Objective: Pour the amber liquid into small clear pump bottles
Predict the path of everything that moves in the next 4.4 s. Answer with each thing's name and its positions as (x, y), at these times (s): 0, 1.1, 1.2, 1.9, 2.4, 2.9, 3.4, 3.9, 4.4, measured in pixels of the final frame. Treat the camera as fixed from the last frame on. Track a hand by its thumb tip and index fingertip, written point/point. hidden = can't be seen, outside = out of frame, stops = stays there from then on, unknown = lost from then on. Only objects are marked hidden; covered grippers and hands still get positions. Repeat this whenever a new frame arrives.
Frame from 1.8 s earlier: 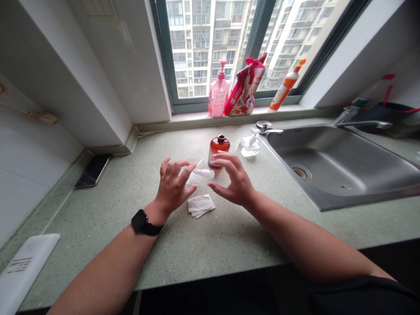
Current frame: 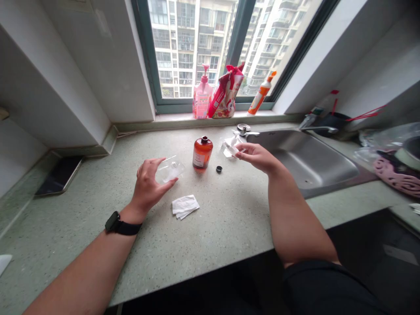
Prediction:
amber bottle: (202, 153) (202, 153) (202, 153) (202, 153) (202, 153) (202, 153) (202, 153) (198, 153) (188, 142)
white pump head with tube: (233, 150) (233, 168) (232, 168) (232, 169) stops
right hand: (233, 155)/(231, 155) (235, 173)/(234, 170) (235, 173)/(234, 169) (236, 174)/(233, 165) (234, 174)/(235, 173) (235, 176)/(235, 171) (220, 157)/(221, 144) (200, 161)/(203, 145) (187, 153)/(194, 136)

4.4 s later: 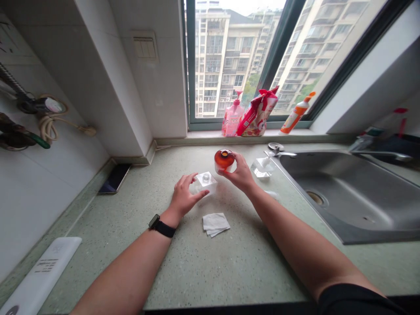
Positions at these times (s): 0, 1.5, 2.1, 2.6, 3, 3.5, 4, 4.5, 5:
right hand: (218, 170)/(226, 154) (225, 173)/(220, 158) (228, 173)/(221, 159) stops

